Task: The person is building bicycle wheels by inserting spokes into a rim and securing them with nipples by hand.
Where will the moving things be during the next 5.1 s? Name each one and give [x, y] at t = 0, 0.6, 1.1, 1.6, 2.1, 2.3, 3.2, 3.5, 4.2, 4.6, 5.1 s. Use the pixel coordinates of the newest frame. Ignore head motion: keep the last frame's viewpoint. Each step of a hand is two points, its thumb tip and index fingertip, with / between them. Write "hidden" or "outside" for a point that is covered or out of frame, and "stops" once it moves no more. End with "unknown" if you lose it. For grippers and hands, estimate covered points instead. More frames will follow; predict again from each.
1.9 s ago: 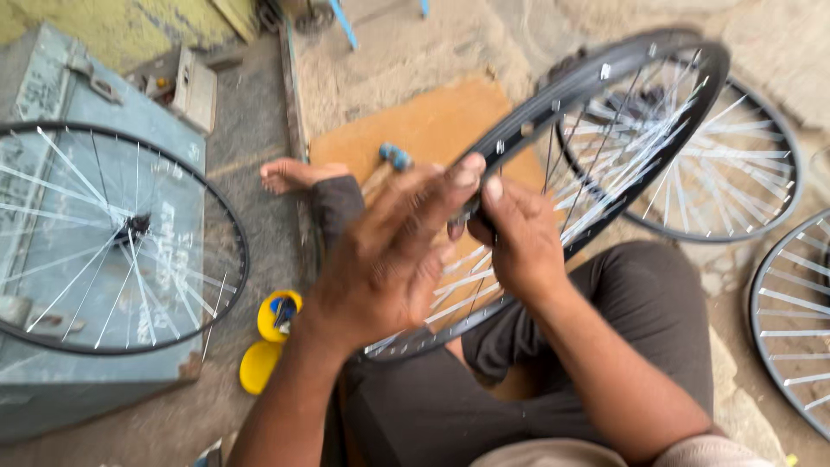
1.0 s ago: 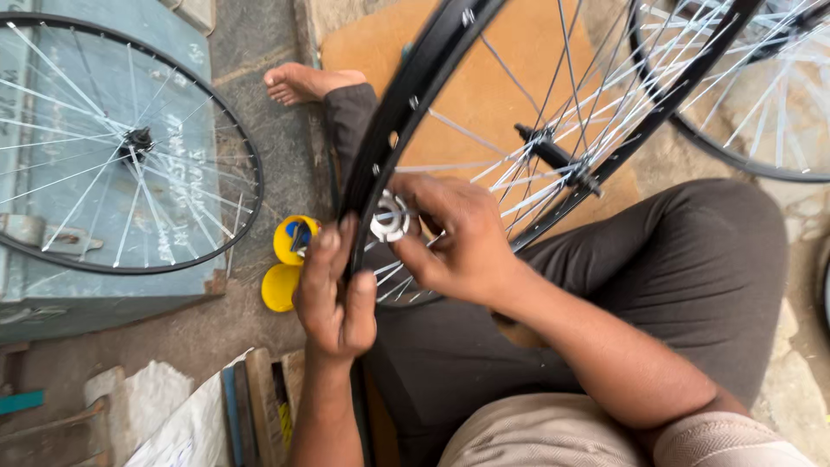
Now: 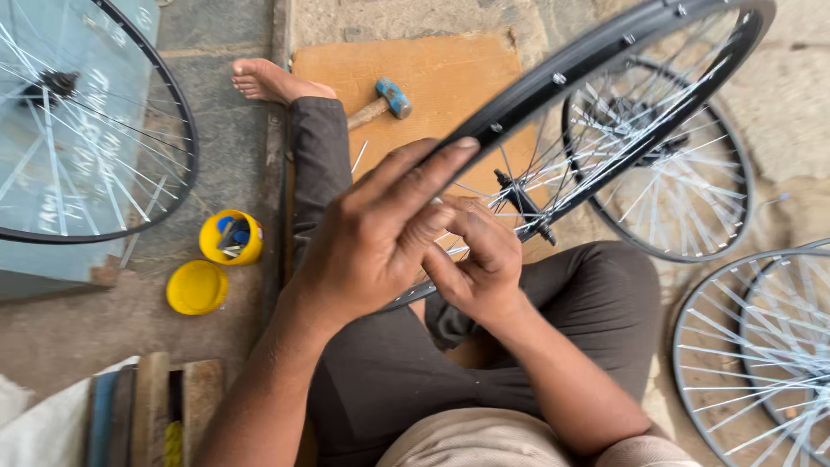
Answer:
black-rimmed bicycle wheel: [525, 205] [583, 177] [575, 170] [564, 169] [562, 172] [563, 177] [585, 163] [581, 166] [568, 169] [561, 169] [555, 160]
round silver spoke wrench: [490, 205] [468, 169] [430, 194] [440, 188] [439, 193] [445, 192] [421, 209] [429, 201] [401, 199] [413, 196] [413, 193]
left hand: [455, 205]/[468, 143] [420, 198]/[424, 157] [386, 224]/[391, 180] [371, 219]/[375, 178] [371, 220]/[377, 181] [377, 226]/[382, 187] [406, 243]/[408, 201] [405, 234]/[409, 193] [390, 225]/[392, 184] [378, 224]/[380, 186] [388, 237]/[379, 192]
right hand: [431, 236]/[443, 221] [459, 189]/[486, 145] [419, 204]/[426, 158] [421, 216]/[455, 161] [424, 218]/[448, 171] [412, 222]/[448, 197] [418, 213]/[415, 191] [420, 211]/[416, 165] [402, 206]/[400, 169] [412, 230]/[411, 182] [432, 193]/[437, 169]

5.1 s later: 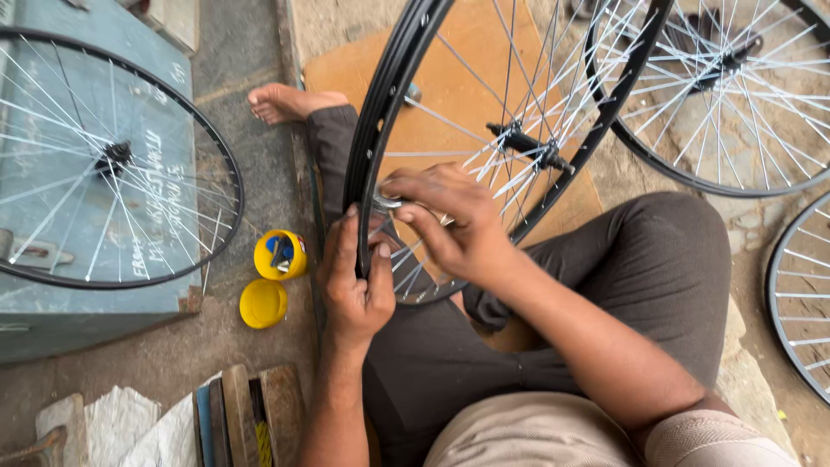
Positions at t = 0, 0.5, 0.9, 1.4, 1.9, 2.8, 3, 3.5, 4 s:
round silver spoke wrench: [386, 202] [389, 206] [377, 208] [400, 210] [400, 209] [442, 160] [407, 152] [395, 160] [419, 151]
left hand: [379, 245]/[356, 205] [381, 246]/[360, 207] [371, 246]/[346, 209] [381, 248]/[368, 205] [376, 249]/[359, 205] [380, 243]/[365, 200] [383, 242]/[366, 196] [379, 242]/[362, 198] [388, 247]/[375, 200]
right hand: [406, 199]/[405, 176] [397, 216]/[401, 182] [389, 244]/[380, 193] [402, 218]/[390, 186] [396, 218]/[388, 185] [450, 179]/[459, 156] [421, 149]/[409, 133] [416, 152]/[405, 148] [418, 188]/[431, 166]

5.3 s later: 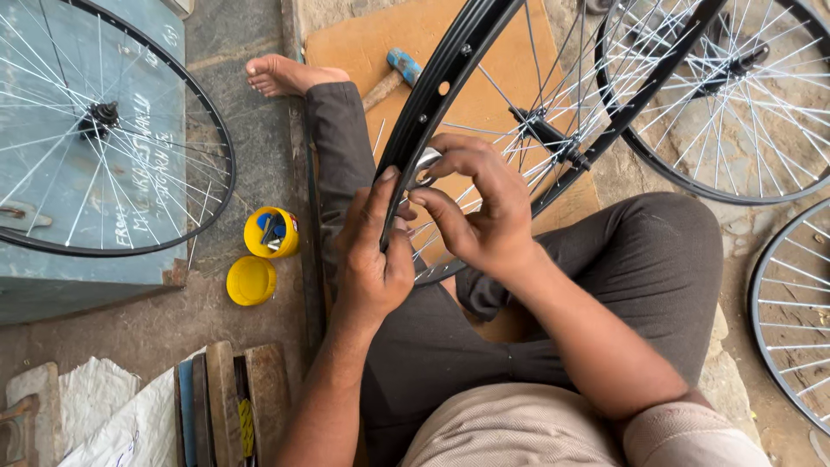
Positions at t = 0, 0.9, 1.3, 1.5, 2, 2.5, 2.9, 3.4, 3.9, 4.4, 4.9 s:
black-rimmed bicycle wheel: [549, 136] [519, 153] [525, 162] [524, 161] [518, 153] [512, 154] [520, 150] [526, 147] [538, 140] [542, 140] [551, 126]
round silver spoke wrench: [425, 163] [375, 185] [387, 194] [376, 198] [391, 175] [384, 214] [386, 217] [392, 212] [400, 201] [410, 191] [428, 173]
left hand: [394, 225]/[388, 175] [346, 213]/[350, 179] [349, 230]/[353, 197] [346, 228]/[349, 193] [363, 242]/[347, 209] [375, 246]/[358, 212] [373, 246]/[361, 208] [372, 245]/[366, 207] [381, 240]/[376, 202] [384, 231]/[378, 191] [403, 217]/[394, 174]
right hand: [415, 200]/[433, 176] [378, 176]/[379, 170] [379, 209]/[375, 177] [378, 228]/[372, 175] [386, 209]/[397, 183] [387, 212]/[380, 203] [391, 233]/[389, 205] [402, 232]/[391, 199] [404, 210]/[398, 168] [407, 233]/[411, 185] [419, 188]/[423, 145]

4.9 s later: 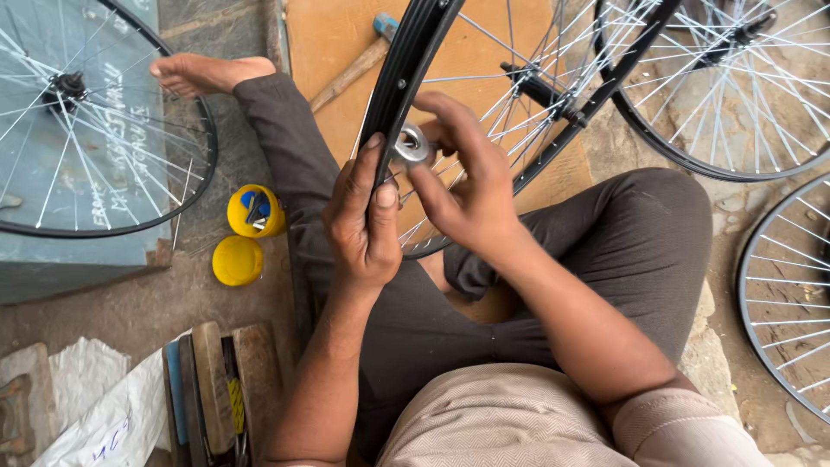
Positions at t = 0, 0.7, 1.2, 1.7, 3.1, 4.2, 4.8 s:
black-rimmed bicycle wheel: [542, 93] [538, 110] [525, 114] [519, 104] [530, 121] stops
round silver spoke wrench: [411, 144] [405, 158] [376, 169] [364, 154] [389, 181] [382, 178] [389, 172]
left hand: [385, 192]/[375, 145] [380, 204]/[368, 161] [365, 203]/[346, 157] [359, 200]/[335, 154] [367, 213]/[356, 170] [359, 213]/[351, 165] [364, 219]/[352, 171]
right hand: [401, 160]/[405, 113] [406, 198]/[415, 162] [388, 163]/[385, 134] [376, 168]/[368, 153] [381, 198]/[391, 155] [383, 208]/[382, 151] [388, 203]/[390, 168]

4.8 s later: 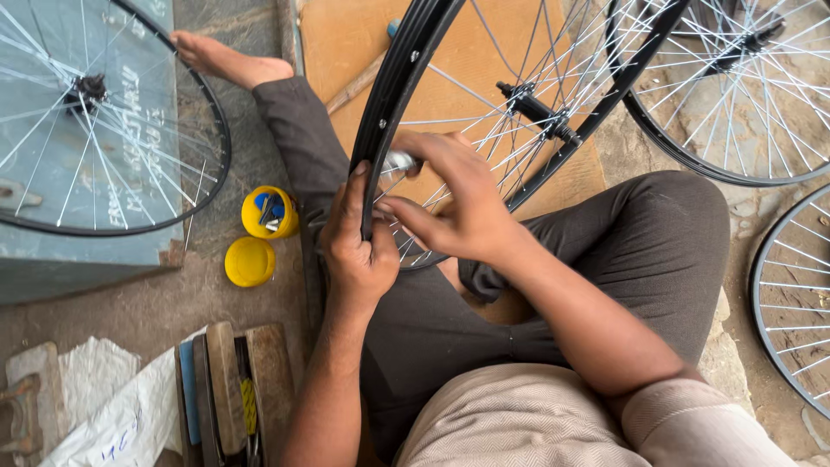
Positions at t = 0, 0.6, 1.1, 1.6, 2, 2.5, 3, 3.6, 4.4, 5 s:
black-rimmed bicycle wheel: [538, 113] [522, 129] [522, 123] [528, 121] [531, 119] stops
round silver spoke wrench: [398, 163] [402, 159] [362, 164] [381, 169] [376, 163] [389, 160] [391, 170] [380, 181] [386, 180] [393, 185]
left hand: [372, 211]/[363, 162] [379, 220]/[362, 181] [352, 206]/[334, 167] [359, 208]/[342, 167] [356, 205]/[344, 163] [367, 204]/[349, 165] [359, 197]/[361, 171] [352, 198]/[354, 168] [358, 206]/[360, 175] [367, 209]/[369, 179]
right hand: [397, 195]/[400, 160] [406, 165]/[401, 133] [377, 178]/[366, 152] [374, 178]/[361, 141] [375, 176]/[361, 123] [385, 194]/[387, 150] [397, 173]/[392, 155] [386, 194]/[378, 164] [389, 213]/[389, 169] [403, 201]/[393, 170]

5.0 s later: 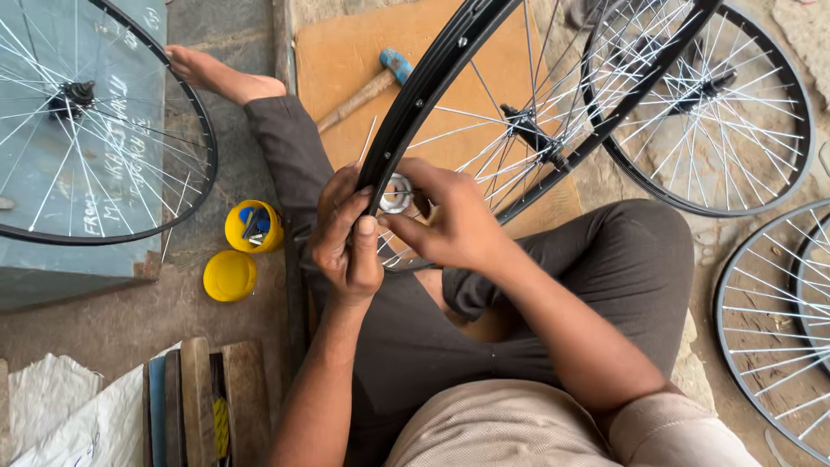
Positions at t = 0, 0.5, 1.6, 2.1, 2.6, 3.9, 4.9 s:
black-rimmed bicycle wheel: [533, 135] [538, 141] [546, 130] [556, 145] [556, 137] [560, 131] [558, 141]
round silver spoke wrench: [394, 193] [407, 205] [437, 156] [400, 183] [389, 179] [400, 177] [406, 186]
left hand: [371, 215]/[373, 186] [377, 222]/[381, 197] [391, 208]/[378, 168] [390, 209]/[384, 173] [371, 211]/[370, 169] [379, 212]/[380, 171] [387, 214]/[375, 177]
right hand: [403, 209]/[395, 180] [400, 213]/[407, 196] [431, 188]/[437, 163] [402, 181]/[398, 168] [391, 203]/[385, 157] [408, 202]/[403, 173] [406, 186]/[401, 168]

